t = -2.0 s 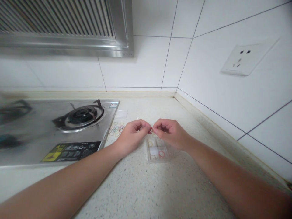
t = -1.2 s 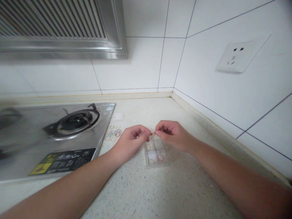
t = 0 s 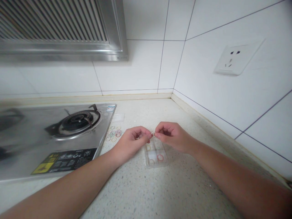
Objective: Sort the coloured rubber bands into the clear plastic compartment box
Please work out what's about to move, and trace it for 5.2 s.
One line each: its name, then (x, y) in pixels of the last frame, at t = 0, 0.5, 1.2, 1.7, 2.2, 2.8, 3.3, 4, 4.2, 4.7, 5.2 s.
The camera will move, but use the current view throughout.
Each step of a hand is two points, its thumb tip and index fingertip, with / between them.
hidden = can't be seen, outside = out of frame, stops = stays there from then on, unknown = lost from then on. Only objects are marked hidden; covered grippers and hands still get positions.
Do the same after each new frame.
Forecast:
pale orange rubber band: (154, 134) (153, 133) (154, 132) (162, 130) (157, 132) (154, 134) (152, 135) (150, 154) (150, 155) (150, 157) (150, 160)
left hand: (153, 134)/(151, 138) (152, 133)/(151, 137) (152, 134)/(151, 137) (152, 132)/(150, 137) (151, 132)/(150, 136) (147, 127)/(152, 138) (151, 133)/(149, 142) (145, 154)/(144, 157) (146, 160)/(145, 161) (147, 161)/(148, 162) (147, 151)/(145, 154)
right hand: (155, 136)/(156, 137) (154, 136)/(156, 136) (156, 134)/(157, 135) (158, 130)/(159, 133) (158, 134)/(159, 135) (156, 137)/(156, 136) (156, 138)/(154, 136) (158, 135)/(155, 132) (158, 137)/(155, 134) stops

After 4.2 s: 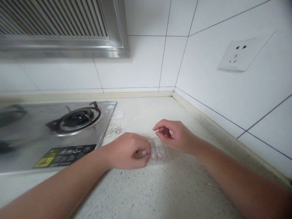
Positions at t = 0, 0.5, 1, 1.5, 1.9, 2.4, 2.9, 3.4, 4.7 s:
pale green rubber band: hidden hidden hidden hidden hidden hidden hidden (119, 124) (151, 133)
left hand: (145, 157)/(144, 158) (147, 158)/(147, 159) (146, 148)/(144, 152) (119, 112)/(122, 116) (113, 118)/(111, 120) (112, 124)/(111, 124) (112, 123)/(111, 124) (118, 121)/(116, 122) (150, 130)/(151, 138)

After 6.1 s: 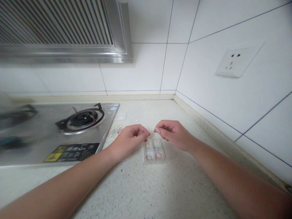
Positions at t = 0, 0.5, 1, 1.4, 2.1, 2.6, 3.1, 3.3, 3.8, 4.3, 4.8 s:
pale green rubber band: (157, 130) (159, 129) (160, 128) (156, 130) (156, 129) (157, 132) (157, 143) stops
left hand: (150, 133)/(148, 138) (150, 133)/(148, 138) (149, 133)/(147, 138) (148, 134)/(147, 138) (148, 134)/(147, 139) (148, 134)/(147, 139) (148, 134)/(147, 138) (148, 134)/(147, 139) (143, 131)/(143, 134) (118, 118)/(117, 119) (121, 128)/(119, 129)
right hand: (156, 131)/(156, 134) (157, 128)/(156, 132) (157, 128)/(156, 131) (157, 129)/(156, 131) (157, 130)/(158, 132) (156, 132)/(155, 133) (159, 144)/(159, 145) (159, 145)/(161, 146) (159, 138)/(158, 140) stops

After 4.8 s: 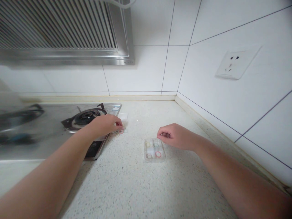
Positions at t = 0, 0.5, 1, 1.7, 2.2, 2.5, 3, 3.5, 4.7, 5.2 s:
pink rubber band: hidden hidden (121, 125) (129, 121) (147, 130) (151, 132) (153, 134) (159, 134) (156, 134) (154, 133)
left hand: (123, 127)/(120, 128) (123, 129)/(119, 129) (119, 123)/(118, 123) (129, 121)/(128, 121) (145, 129)/(145, 129) (150, 133)/(148, 132) (148, 132)/(148, 132) (148, 133)/(148, 134) (149, 135)/(148, 136) (150, 132)/(151, 140)
right hand: (160, 137)/(160, 140) (160, 138)/(160, 140) (160, 138)/(160, 140) (160, 137)/(160, 140) (154, 135)/(152, 136) (153, 135)/(154, 136) (155, 134)/(158, 136) (157, 134)/(159, 136) (158, 136)/(160, 136) (157, 134)/(157, 132)

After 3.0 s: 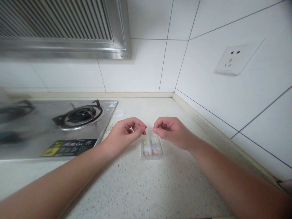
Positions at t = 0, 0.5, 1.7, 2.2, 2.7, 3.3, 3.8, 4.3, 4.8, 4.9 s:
pink rubber band: (151, 131) (157, 131) (153, 131) (151, 130) (151, 131) stops
left hand: (145, 129)/(146, 129) (145, 130)/(145, 132) (146, 132)/(145, 133) (147, 129)/(148, 137) (148, 132)/(147, 136) (147, 132)/(146, 135) (147, 132)/(146, 136) (149, 132)/(146, 134) stops

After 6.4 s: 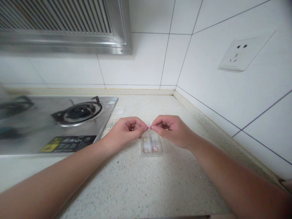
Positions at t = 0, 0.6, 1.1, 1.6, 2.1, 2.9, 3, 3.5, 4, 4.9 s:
pink rubber band: (149, 128) (150, 129) (153, 130) (157, 127) (157, 131) (154, 148) stops
left hand: (148, 128)/(146, 130) (149, 130)/(145, 131) (147, 124)/(145, 131) (145, 122)/(144, 131) (145, 123)/(144, 131) (145, 124)/(144, 132) (145, 124)/(144, 133) (131, 115)/(127, 119) (117, 119)/(115, 119) (119, 119)/(119, 119)
right hand: (152, 129)/(152, 131) (153, 134)/(154, 130) (153, 132)/(154, 130) (155, 131)/(154, 130) (156, 131)/(154, 134) (157, 150)/(159, 151) (156, 147)/(160, 150) (156, 135)/(158, 138) stops

